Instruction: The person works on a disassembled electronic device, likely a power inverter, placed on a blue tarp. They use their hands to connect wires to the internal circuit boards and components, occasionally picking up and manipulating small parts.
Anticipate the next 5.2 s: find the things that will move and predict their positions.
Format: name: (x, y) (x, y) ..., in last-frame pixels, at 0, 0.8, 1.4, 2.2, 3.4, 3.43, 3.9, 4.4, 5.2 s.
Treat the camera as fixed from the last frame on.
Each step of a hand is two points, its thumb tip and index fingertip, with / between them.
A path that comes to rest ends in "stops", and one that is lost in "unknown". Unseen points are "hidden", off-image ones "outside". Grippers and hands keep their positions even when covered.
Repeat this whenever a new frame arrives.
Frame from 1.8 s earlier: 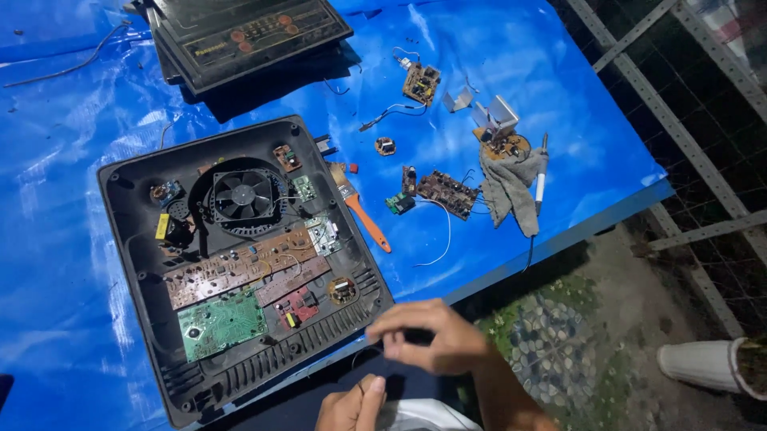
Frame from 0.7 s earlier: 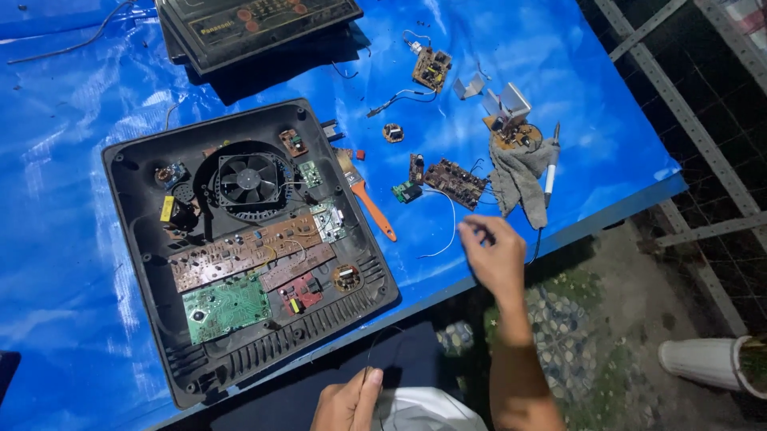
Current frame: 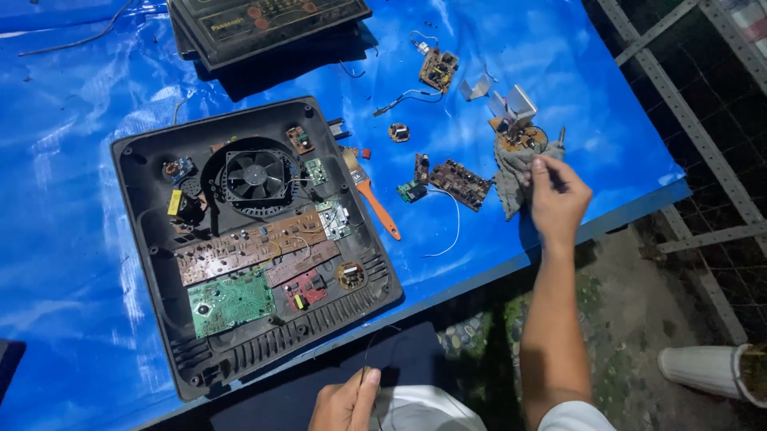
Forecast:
thin black wire: (483, 189) (428, 234) (428, 234) hidden hidden hidden hidden hidden hidden
thin black wire: (370, 342) (374, 356) (479, 201) (419, 218) (180, 152) (173, 151) (158, 161) (143, 157) (162, 149)
left hand: (371, 377)/(377, 401) (377, 373)/(383, 392) (364, 371)/(362, 395) (364, 376)/(364, 402) (110, 214)/(94, 190) (113, 207)/(102, 187) (151, 165)/(145, 176) (130, 167)/(138, 188) (143, 157)/(151, 166)
right hand: (535, 164)/(537, 157) (393, 347)/(374, 328) (487, 211)/(485, 198) (419, 228)/(423, 215) (195, 148)/(179, 140) (188, 147)/(174, 139) (174, 158)/(166, 151) (159, 163)/(155, 160) (175, 151)/(166, 146)

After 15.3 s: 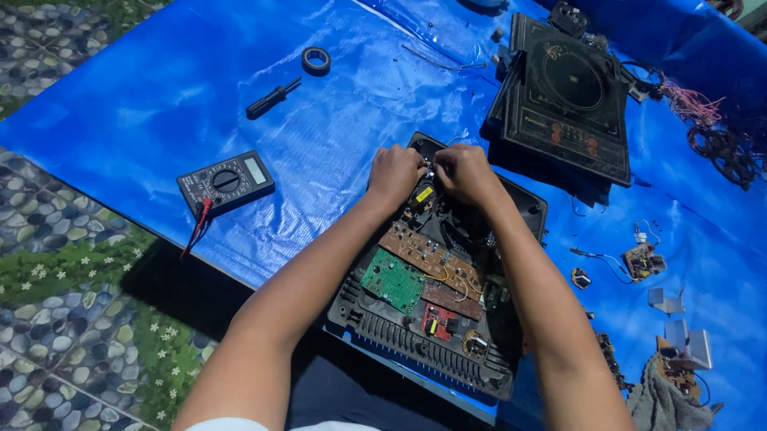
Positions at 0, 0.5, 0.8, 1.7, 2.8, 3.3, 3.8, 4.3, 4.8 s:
thin black wire: (430, 164) (431, 166) (429, 167) (425, 157) (445, 155) (448, 162) (450, 162) stops
left hand: (421, 169)/(418, 164) (422, 171)/(419, 167) (423, 172)/(419, 165) (421, 167)/(416, 162) (424, 160)/(420, 155) (410, 153)/(424, 157) stops
right hand: (439, 166)/(433, 160) (439, 171)/(434, 163) (439, 173)/(435, 166) (436, 164)/(430, 166) (460, 170)/(459, 153) (472, 171)/(466, 158) (479, 174)/(474, 148) (489, 170)/(487, 141) (487, 172)/(485, 142)

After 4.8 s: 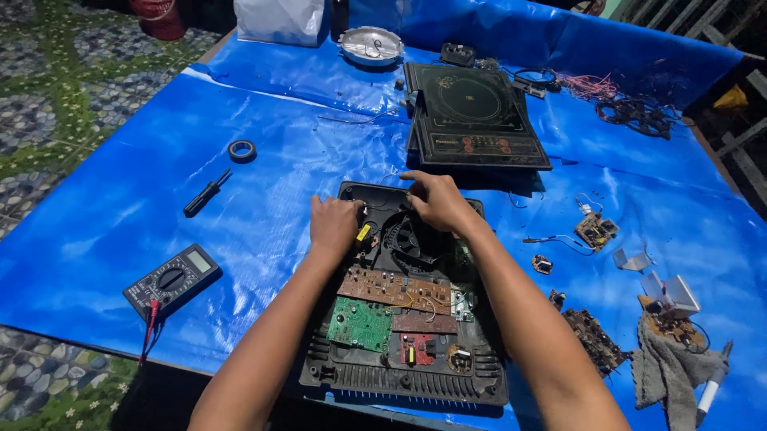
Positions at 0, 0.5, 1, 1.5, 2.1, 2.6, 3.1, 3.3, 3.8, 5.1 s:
thin black wire: (388, 202) (387, 202) (387, 202) (385, 203) (385, 203) (385, 204) (388, 206) (386, 206) (382, 207) (357, 208)
left hand: (348, 208)/(360, 208) (348, 209)/(361, 209) (351, 207)/(358, 209) (349, 208)/(360, 210) (348, 208)/(360, 209) (345, 208)/(360, 208) (350, 208)/(362, 207) (347, 210)/(361, 208) (346, 210)/(362, 203) (342, 190)/(337, 179)
right hand: (413, 200)/(402, 176) (412, 201)/(402, 178) (413, 203)/(403, 177) (413, 206)/(404, 179) (413, 208)/(405, 181) (414, 210)/(405, 184) (410, 213)/(400, 188) (409, 216)/(402, 190) (406, 213)/(404, 199) (362, 212)/(354, 202)

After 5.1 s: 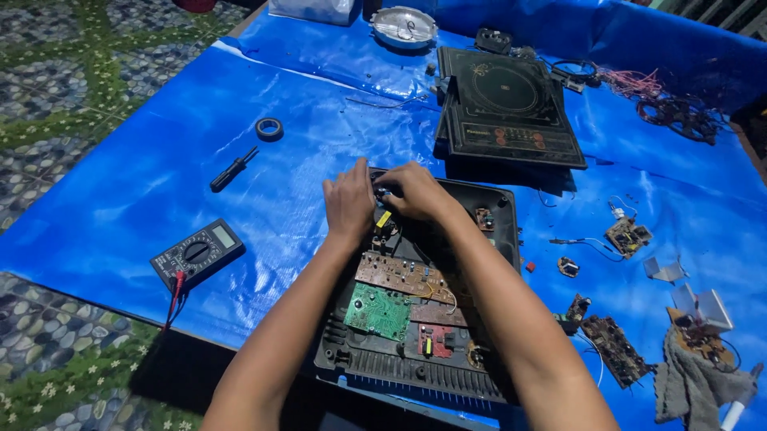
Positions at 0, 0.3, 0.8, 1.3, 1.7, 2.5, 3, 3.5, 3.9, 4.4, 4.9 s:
thin black wire: hidden hidden hidden hidden hidden hidden (586, 344) (577, 340) (623, 372) outside (540, 420)
left hand: (368, 172)/(364, 161) (357, 165)/(354, 155) (314, 165)/(327, 161) (246, 298)/(261, 282) (249, 334)/(251, 319) (249, 328)/(254, 321) (247, 325)/(256, 317) (255, 386)/(266, 390) outside/(411, 428) (508, 429)/(509, 376) (504, 405)/outside
right hand: (386, 196)/(378, 185) (386, 199)/(385, 187) (386, 198)/(384, 188) (384, 201)/(391, 195) (402, 200)/(404, 179) (652, 402)/(670, 371) (627, 423)/(638, 398) (572, 347)/(576, 340) (620, 369)/(621, 359) outside (602, 416)/(586, 378)

